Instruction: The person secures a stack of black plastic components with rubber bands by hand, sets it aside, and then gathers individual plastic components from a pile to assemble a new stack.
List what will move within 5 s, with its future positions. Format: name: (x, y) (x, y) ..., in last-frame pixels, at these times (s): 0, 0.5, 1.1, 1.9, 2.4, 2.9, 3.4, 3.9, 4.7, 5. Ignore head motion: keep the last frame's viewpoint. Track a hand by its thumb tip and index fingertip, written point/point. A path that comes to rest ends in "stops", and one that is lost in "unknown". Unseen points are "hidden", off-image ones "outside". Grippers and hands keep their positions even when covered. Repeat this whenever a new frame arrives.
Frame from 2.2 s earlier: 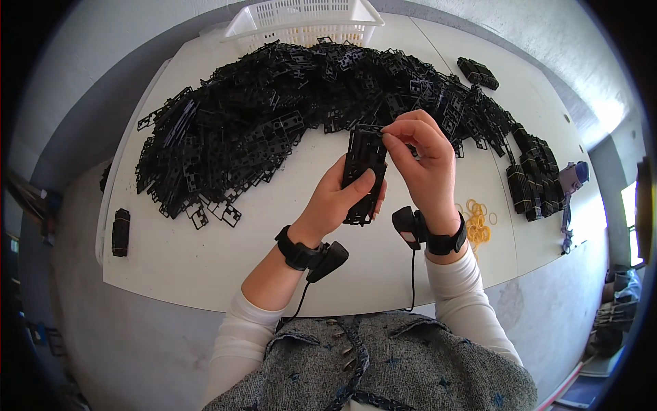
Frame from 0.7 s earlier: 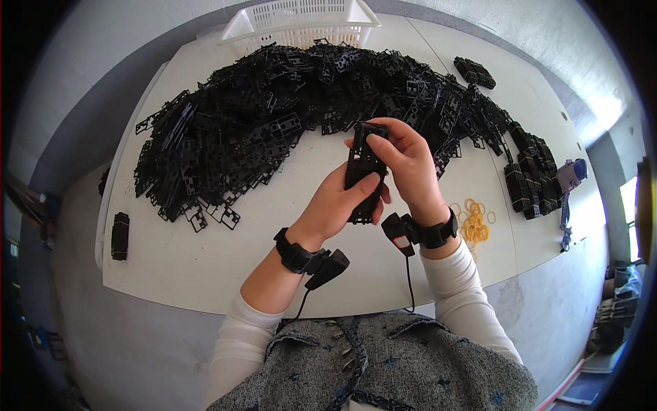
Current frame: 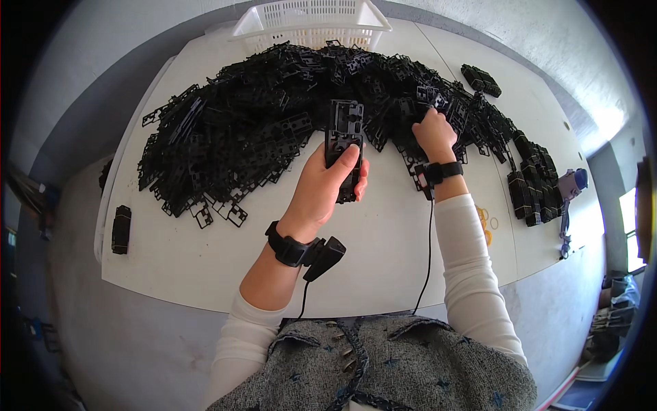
stack of black plastic plates: (345, 150) (337, 149) (325, 141) (342, 148) (308, 137) (318, 140) (331, 145) (335, 147) stops
black perforated plastic plate: (423, 111) (406, 114) (356, 145) (374, 152) (365, 128) (376, 144) (352, 149) (345, 151) stops
left hand: (357, 146)/(358, 156) (345, 140)/(351, 152) (336, 137)/(341, 140) (354, 149)/(354, 149) (325, 134)/(328, 131) (314, 132)/(337, 137) (309, 139)/(348, 138) (321, 148)/(353, 139) (317, 149)/(352, 139) (314, 148)/(355, 140)
right hand: (417, 124)/(430, 117) (423, 120)/(421, 109) (369, 160)/(366, 153) (389, 132)/(383, 136) (394, 119)/(399, 105) (390, 142)/(386, 141) (367, 145)/(359, 142) (360, 152)/(368, 159) stops

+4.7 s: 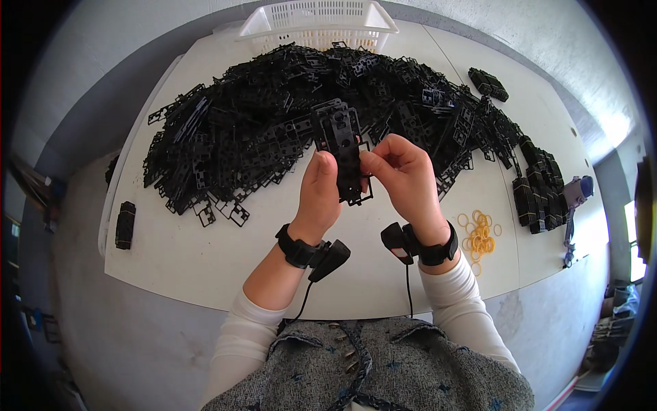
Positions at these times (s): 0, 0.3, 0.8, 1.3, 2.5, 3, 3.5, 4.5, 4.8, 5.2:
stack of black plastic plates: (339, 151) (339, 151) (343, 153) (344, 153) (362, 167) (325, 147) (316, 143) (326, 145) stops
black perforated plastic plate: hidden hidden hidden hidden hidden hidden (428, 112) (392, 137) (365, 139) (356, 151)
left hand: (318, 151)/(355, 142) (315, 150)/(358, 143) (315, 151)/(367, 150) (310, 149)/(360, 143) (338, 147)/(384, 170) (295, 131)/(347, 138) (283, 126)/(338, 131) (297, 128)/(344, 135) (299, 130)/(346, 139) (302, 135)/(348, 137)
right hand: (364, 156)/(371, 165) (366, 157)/(374, 165) (367, 155)/(376, 166) (361, 156)/(373, 169) (371, 146)/(367, 130) (410, 130)/(424, 120) (420, 125)/(435, 111) (404, 125)/(385, 126) (380, 136)/(367, 142) (369, 149)/(365, 149)

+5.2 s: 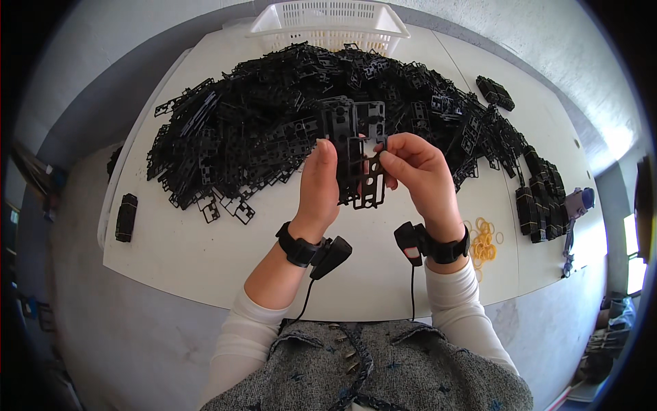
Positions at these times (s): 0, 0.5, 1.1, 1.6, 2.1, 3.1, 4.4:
stack of black plastic plates: (342, 149) (351, 154) (350, 154) (348, 153) (348, 153) (348, 153) (381, 178)
black perforated plastic plate: (369, 154) (358, 157) (357, 157) (353, 154) (354, 154) (354, 155) hidden
left hand: (316, 135)/(360, 140) (311, 145)/(370, 144) (327, 151)/(368, 152) (312, 140)/(368, 143) (303, 140)/(365, 153) (308, 142)/(366, 141) (355, 170)/(401, 173)
right hand: (382, 153)/(378, 152) (373, 157)/(377, 158) (371, 157)/(374, 152) (366, 157)/(373, 147) (368, 156)/(375, 166) (368, 153)/(379, 155) (385, 166)/(384, 126)

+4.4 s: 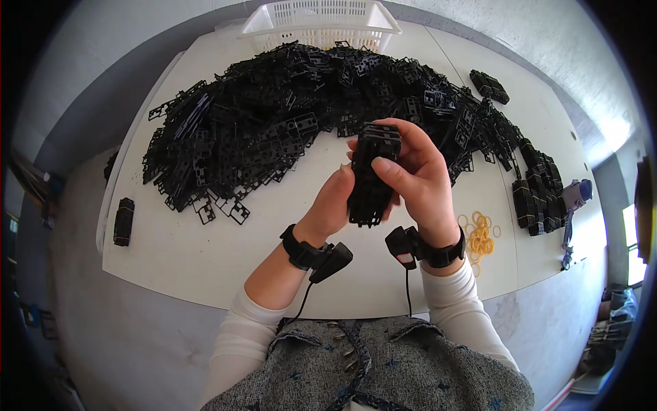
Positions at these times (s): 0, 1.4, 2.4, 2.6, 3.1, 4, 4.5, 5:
stack of black plastic plates: (372, 174) (366, 171) (327, 144) (327, 146) (331, 147) (347, 155) (351, 158) (353, 160)
black perforated plastic plate: hidden hidden (395, 127) (381, 138) (392, 131) (357, 160) stops
left hand: (345, 167)/(393, 168) (381, 190)/(387, 179) (336, 147)/(347, 132) (341, 148)/(352, 132) (339, 140)/(359, 136) (334, 160)/(372, 153) (335, 166)/(373, 157) (355, 177)/(378, 157)
right hand: (376, 162)/(374, 122) (375, 151)/(363, 136) (401, 122)/(384, 112) (396, 135)/(378, 134) (407, 123)/(395, 132) (365, 150)/(377, 144) (367, 154)/(381, 156) (366, 153)/(380, 153)

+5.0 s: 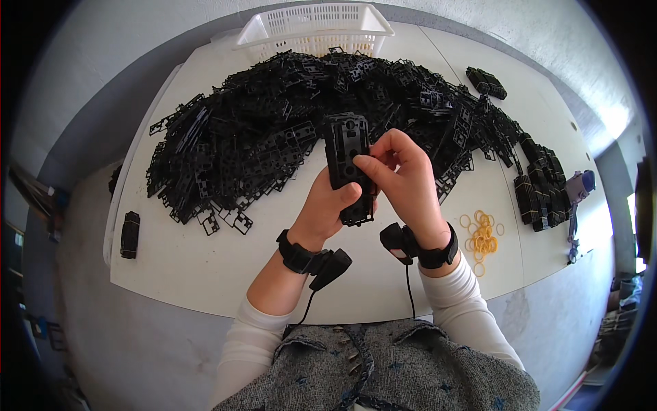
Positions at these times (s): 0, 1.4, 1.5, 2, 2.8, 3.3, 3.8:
stack of black plastic plates: (349, 167) (365, 152) (365, 152) (367, 151) (355, 164) (351, 175) (325, 189)
left hand: (349, 185)/(374, 163) (373, 205)/(361, 153) (373, 206)/(360, 154) (375, 205)/(360, 146) (375, 183)/(366, 166) (339, 166)/(373, 169) (306, 170)/(343, 179)
right hand: (362, 159)/(375, 159) (376, 141)/(376, 114) (375, 142)/(376, 112) (375, 143)/(378, 109) (361, 151)/(364, 119) (352, 152)/(351, 126) (404, 126)/(408, 110)

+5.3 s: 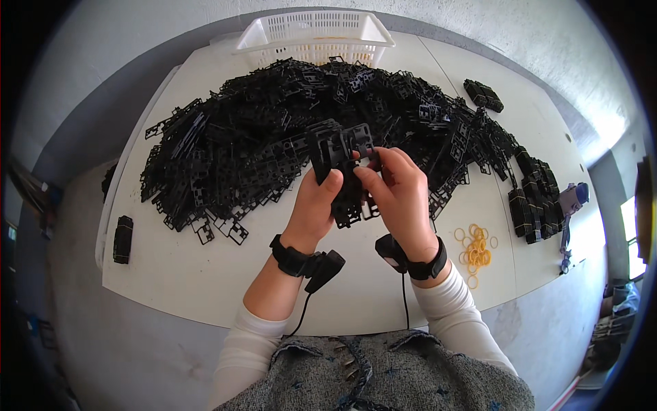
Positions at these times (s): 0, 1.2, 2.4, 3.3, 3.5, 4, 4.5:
stack of black plastic plates: (335, 173) (340, 176) (361, 164) (322, 206) (331, 211) (329, 212) (331, 191)
black perforated plastic plate: (364, 171) (349, 177) hidden hidden hidden hidden hidden
left hand: (335, 169)/(354, 155) (343, 182)/(353, 160) (377, 201)/(359, 163) (323, 224)/(314, 201) (328, 228)/(322, 205) (328, 228)/(322, 205) (341, 210)/(326, 196)
right hand: (366, 170)/(369, 157) (354, 177)/(360, 156) (368, 180)/(374, 131) (361, 190)/(360, 156) (362, 188)/(357, 176) (366, 177)/(352, 180) (365, 175)/(361, 165)

